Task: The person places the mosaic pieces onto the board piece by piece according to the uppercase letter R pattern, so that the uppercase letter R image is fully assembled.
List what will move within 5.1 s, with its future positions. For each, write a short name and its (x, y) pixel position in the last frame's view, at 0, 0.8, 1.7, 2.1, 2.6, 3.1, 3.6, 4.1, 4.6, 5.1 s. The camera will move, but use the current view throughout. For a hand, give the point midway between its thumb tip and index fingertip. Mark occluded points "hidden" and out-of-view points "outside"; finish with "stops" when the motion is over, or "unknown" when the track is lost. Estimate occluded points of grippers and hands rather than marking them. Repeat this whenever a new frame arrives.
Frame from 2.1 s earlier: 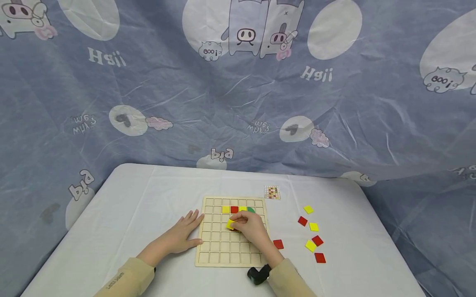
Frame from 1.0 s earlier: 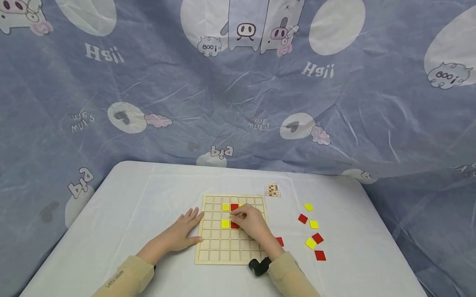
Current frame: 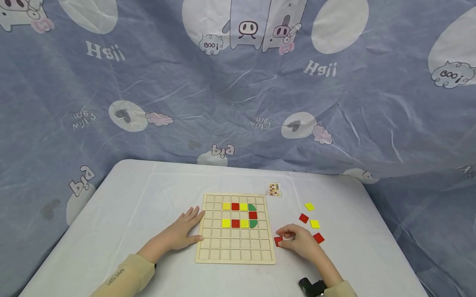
red square tile: (278, 241) (280, 241) (244, 215) (231, 211) (227, 214) stops
right hand: (283, 240) (284, 243) (250, 214) (237, 211) (232, 213) (233, 214) (248, 210) (293, 211) (318, 217) (321, 223)

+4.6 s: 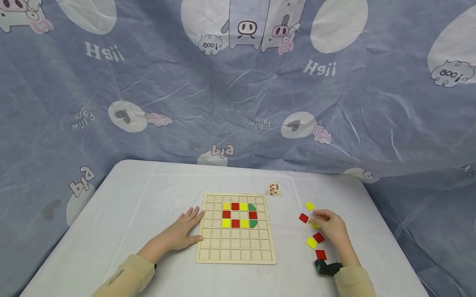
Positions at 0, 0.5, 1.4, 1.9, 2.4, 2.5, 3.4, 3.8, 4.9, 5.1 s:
red square tile: (318, 238) (318, 238) (318, 236) (300, 225) (246, 226) (239, 228) (225, 232) stops
right hand: (318, 217) (321, 223) (325, 239) (307, 226) (252, 227) (245, 228) (232, 233) (243, 226) (317, 239) (318, 241)

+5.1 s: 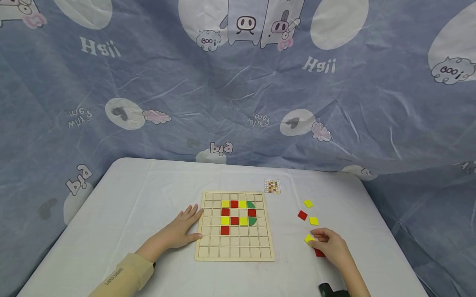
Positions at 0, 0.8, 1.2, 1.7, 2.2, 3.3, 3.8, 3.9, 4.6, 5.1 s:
yellow square tile: (309, 238) (302, 235) (272, 231) (240, 235) (223, 240) stops
right hand: (317, 239) (308, 237) (278, 232) (246, 234) (229, 239) (249, 233) (299, 221) (306, 219) stops

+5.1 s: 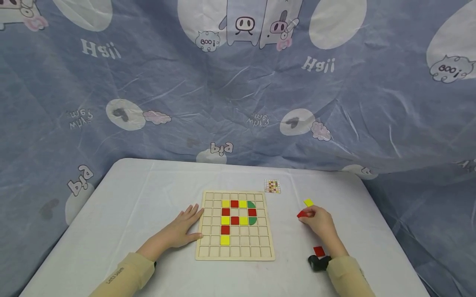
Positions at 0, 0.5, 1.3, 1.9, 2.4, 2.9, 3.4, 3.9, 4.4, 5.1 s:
red square tile: (302, 214) (282, 218) (230, 245) (224, 251) stops
yellow square tile: (314, 220) (314, 220) (314, 220) (314, 220) (314, 220) (314, 220) (313, 220) (313, 220) (312, 218) (284, 215)
right hand: (308, 217) (288, 218) (236, 244) (228, 250) (230, 250) (259, 226) (303, 213) (320, 218) (319, 221) (290, 217)

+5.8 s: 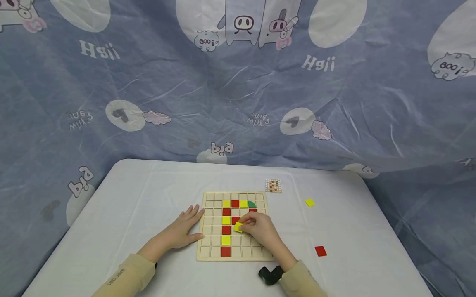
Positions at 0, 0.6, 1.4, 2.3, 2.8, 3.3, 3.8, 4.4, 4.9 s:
red square tile: (321, 251) (321, 251) (321, 251) (319, 249) (317, 248) (296, 239) (259, 237) (247, 242) (245, 241)
right hand: (245, 226) (241, 230) (272, 223) (323, 247) (322, 249) (300, 238) (263, 236) (251, 240) (250, 241)

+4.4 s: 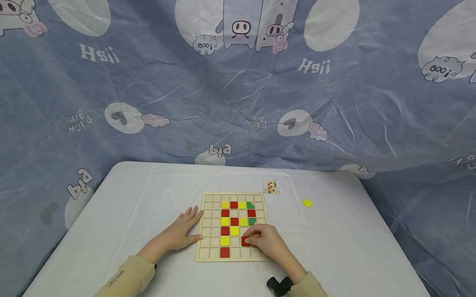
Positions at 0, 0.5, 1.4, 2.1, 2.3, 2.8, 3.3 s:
right hand: (249, 240) (248, 241) (291, 206) (313, 202) stops

